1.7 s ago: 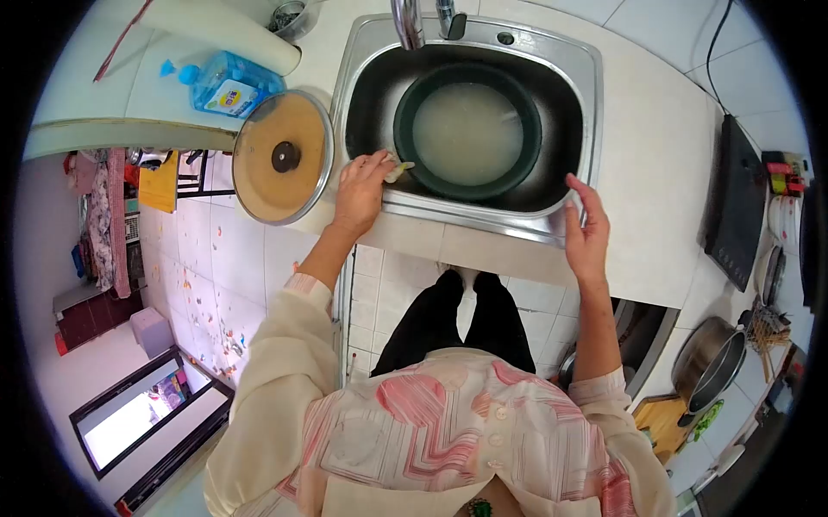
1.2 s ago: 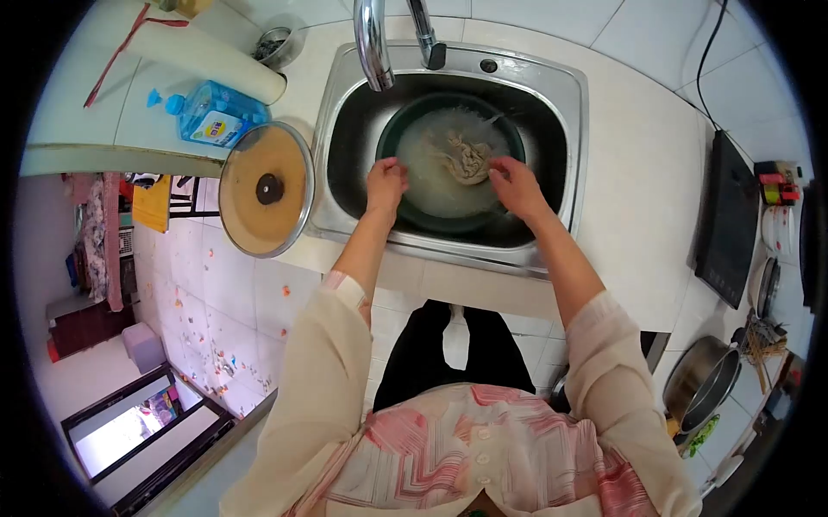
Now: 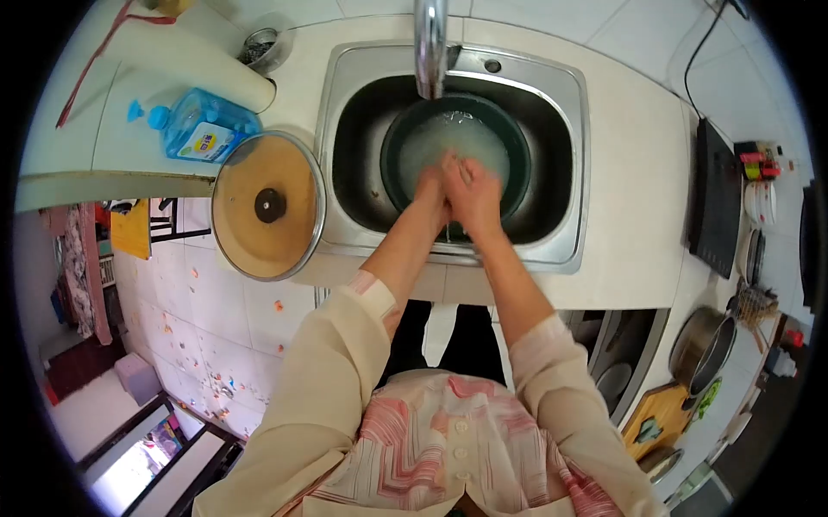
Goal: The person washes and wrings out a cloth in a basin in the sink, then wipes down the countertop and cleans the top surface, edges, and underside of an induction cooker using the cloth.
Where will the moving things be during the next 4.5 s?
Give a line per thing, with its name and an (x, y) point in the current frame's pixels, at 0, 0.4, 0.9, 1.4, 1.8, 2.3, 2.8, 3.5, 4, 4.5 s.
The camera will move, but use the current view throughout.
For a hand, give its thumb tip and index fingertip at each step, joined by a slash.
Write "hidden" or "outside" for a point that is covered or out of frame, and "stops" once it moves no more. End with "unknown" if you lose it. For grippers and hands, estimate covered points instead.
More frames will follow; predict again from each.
beige cloth with yellow print: (450, 168) (459, 159) (446, 159) (454, 157) (452, 165) (495, 170) (465, 180) (480, 147) (449, 202) (468, 169)
left hand: (449, 148)/(460, 158) (424, 144)/(429, 147) (438, 154)/(445, 159) (429, 156)/(432, 151) (431, 164)/(426, 165) (469, 137)/(485, 141) (483, 145)/(492, 149) (482, 179)/(491, 145) (470, 185)/(484, 188) (469, 188)/(469, 163)
right hand: (451, 161)/(452, 177) (488, 145)/(485, 157) (437, 168)/(437, 180) (487, 131)/(491, 147) (475, 173)/(478, 168) (522, 148)/(502, 143) (467, 113)/(467, 106) (494, 131)/(496, 116) (479, 194)/(459, 153) (476, 178)/(472, 161)

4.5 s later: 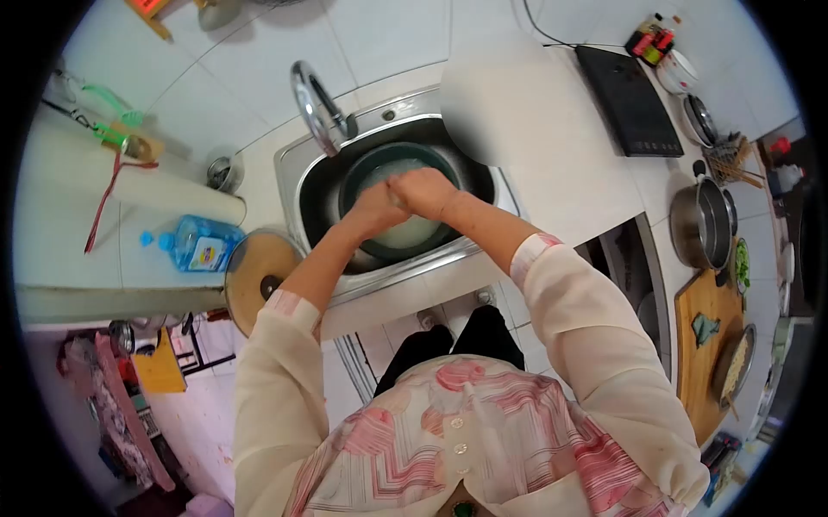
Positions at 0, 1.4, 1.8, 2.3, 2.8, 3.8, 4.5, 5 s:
beige cloth with yellow print: (395, 194) (409, 163) (360, 196) (345, 225) (563, 181) (692, 102) (591, 81) (582, 113)
black induction cooker: (629, 101) (629, 101) (629, 101) (629, 101) (629, 101) (622, 111) (582, 121) (582, 119)
left hand: (403, 207)/(396, 191) (419, 174)/(405, 176) (331, 204)/(342, 186) (238, 244)/(250, 222) (592, 191)/(591, 173) (610, 116)/(599, 123) (557, 130)/(543, 130) (557, 131)/(543, 132)
right hand: (402, 196)/(395, 187) (415, 152)/(402, 147) (417, 154)/(399, 144) (496, 145)/(488, 132) (586, 162)/(544, 154) (714, 99)/(700, 93) (576, 82)/(572, 67) (573, 111)/(561, 95)

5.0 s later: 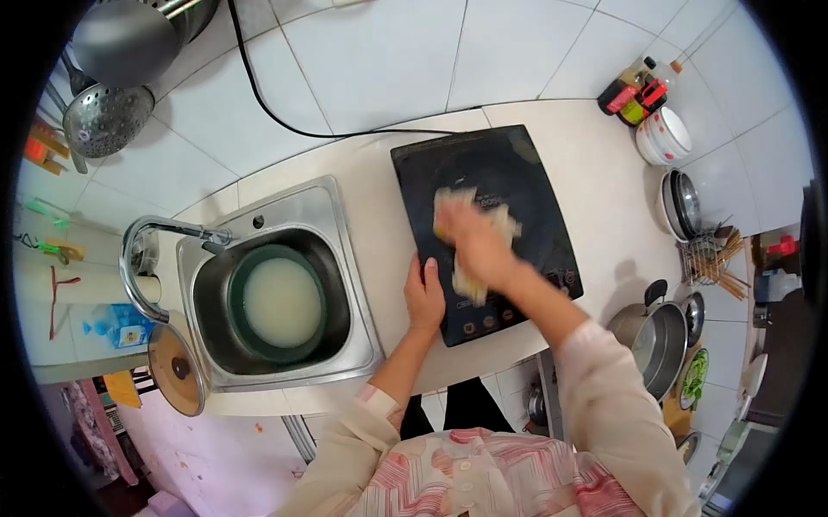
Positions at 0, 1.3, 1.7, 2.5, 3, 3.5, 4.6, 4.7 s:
beige cloth with yellow print: (476, 235) (482, 240) (475, 240) (517, 171) (373, 177) (484, 171) (328, 245) (416, 182)
left hand: (432, 262)/(423, 252) (431, 261)/(419, 252) (430, 262)/(417, 253) (430, 261)/(420, 251) (435, 263)/(420, 250) (435, 262)/(423, 252) (450, 273)/(432, 259) (443, 263)/(425, 251)
right hand: (463, 232)/(448, 209) (469, 234)/(453, 211) (464, 213)/(453, 196) (511, 174)/(512, 150) (381, 195)/(362, 170) (466, 178)/(463, 176) (354, 246)/(333, 241) (420, 172)/(404, 154)

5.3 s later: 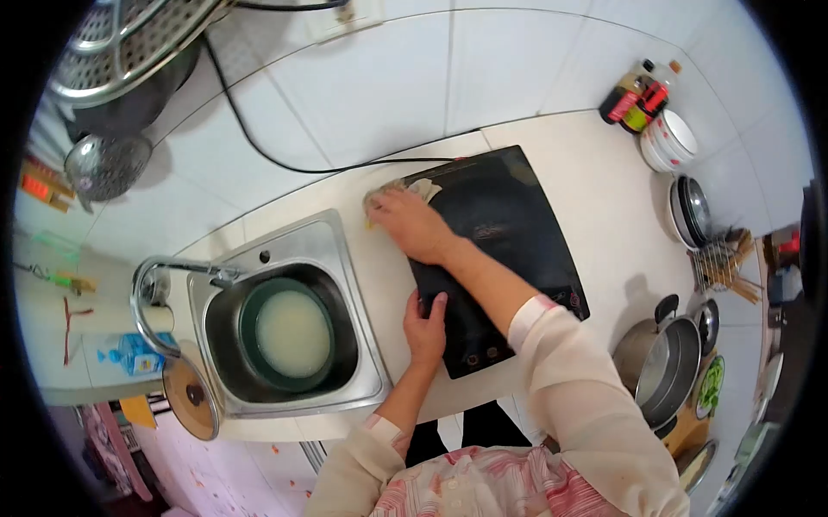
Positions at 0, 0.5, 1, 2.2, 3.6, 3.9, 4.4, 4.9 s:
beige cloth with yellow print: (399, 196) (441, 209) (434, 253) (512, 331) (554, 153) (538, 191) (574, 328) (417, 420)
black induction cooker: (492, 255) (494, 257) (500, 263) (503, 274) (502, 253) (506, 260) (499, 275) (495, 275)
left hand: (441, 294)/(422, 287) (438, 294)/(429, 290) (439, 296)/(435, 288) (431, 277)/(439, 280) (431, 280)/(435, 289) (433, 277)/(439, 291) (436, 279)/(434, 293) (442, 279)/(435, 288)
right hand: (390, 222)/(374, 211) (421, 243)/(415, 224) (422, 295)/(407, 283) (484, 362)/(485, 339) (549, 148)/(552, 161) (533, 179)/(536, 192) (582, 309)/(580, 320) (422, 392)/(409, 388)

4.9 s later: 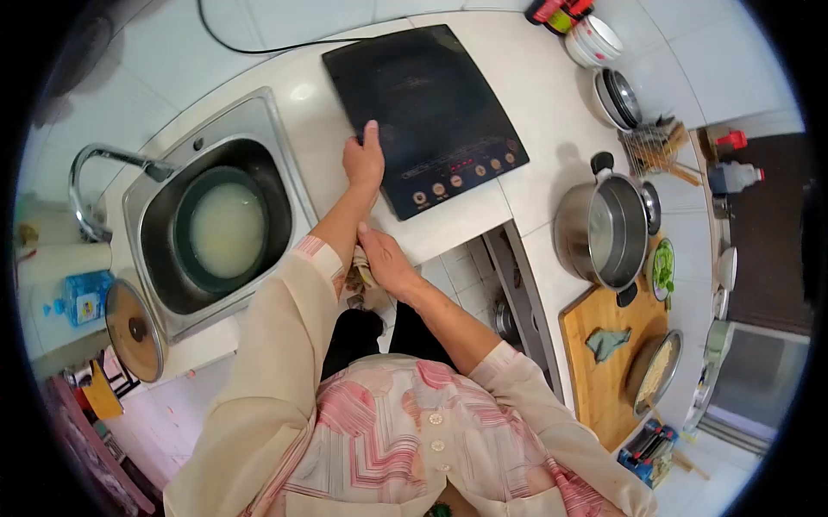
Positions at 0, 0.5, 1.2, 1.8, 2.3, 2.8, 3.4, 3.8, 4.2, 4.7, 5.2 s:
beige cloth with yellow print: (361, 269) (350, 185) (360, 153) (359, 208) (360, 168) (389, 55) (372, 110) (406, 28) (380, 100) (269, 186) (294, 232)
black induction cooker: (424, 116) (386, 106) (419, 111) (392, 111) (406, 108) (422, 108) (429, 103) (434, 100) (428, 101) (418, 110) (397, 103)
left hand: (373, 121)/(366, 140) (338, 188)/(335, 173) (370, 172)/(359, 150) (342, 194)/(349, 197) (362, 135)/(361, 143) (395, 56)/(391, 51) (375, 97)/(378, 87) (412, 29)/(404, 16) (357, 108)/(382, 89) (268, 181)/(268, 173) (287, 226)/(290, 219)
right hand: (362, 225)/(348, 235) (375, 160)/(369, 158) (493, 106)/(493, 122) (436, 183)/(439, 142) (399, 211)/(387, 173) (406, 129)/(418, 99) unknown

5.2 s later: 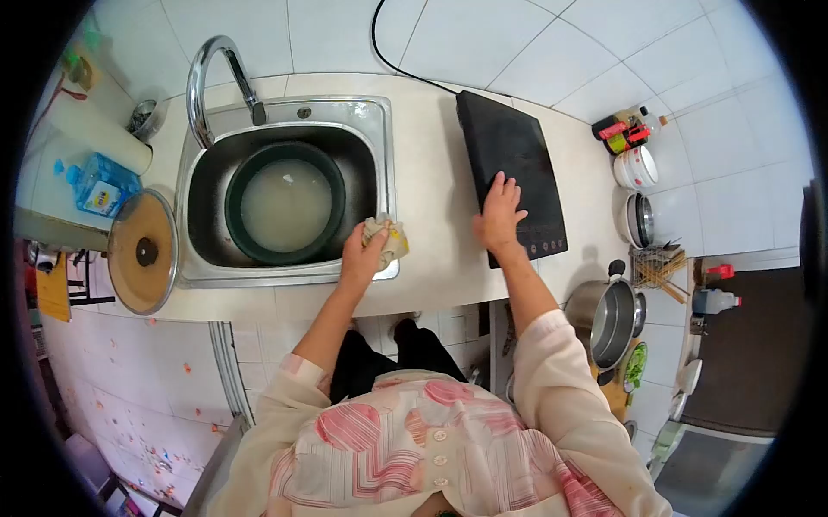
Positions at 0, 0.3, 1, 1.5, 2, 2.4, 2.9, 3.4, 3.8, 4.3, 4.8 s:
beige cloth with yellow print: (386, 238) (394, 225) (580, 87) (626, 131) (587, 102) (609, 105) (614, 94) (591, 101) (587, 98) (583, 100) (595, 93)
black induction cooker: (512, 176) (554, 161) (599, 168) (607, 169) (605, 165) (608, 166) (612, 166) stops
left hand: (386, 230)/(382, 225) (392, 218)/(388, 211) (587, 88)/(576, 79) (616, 133)/(623, 125) (575, 101)/(585, 97) (600, 102)/(611, 102) (618, 89)/(612, 85) (611, 99)/(602, 91) (607, 91)/(599, 87) (602, 98)/(597, 87) (601, 95)/(606, 94)
right hand: (485, 213)/(504, 176) (568, 199)/(565, 162) (641, 195)/(630, 168) (642, 196)/(633, 167) stops

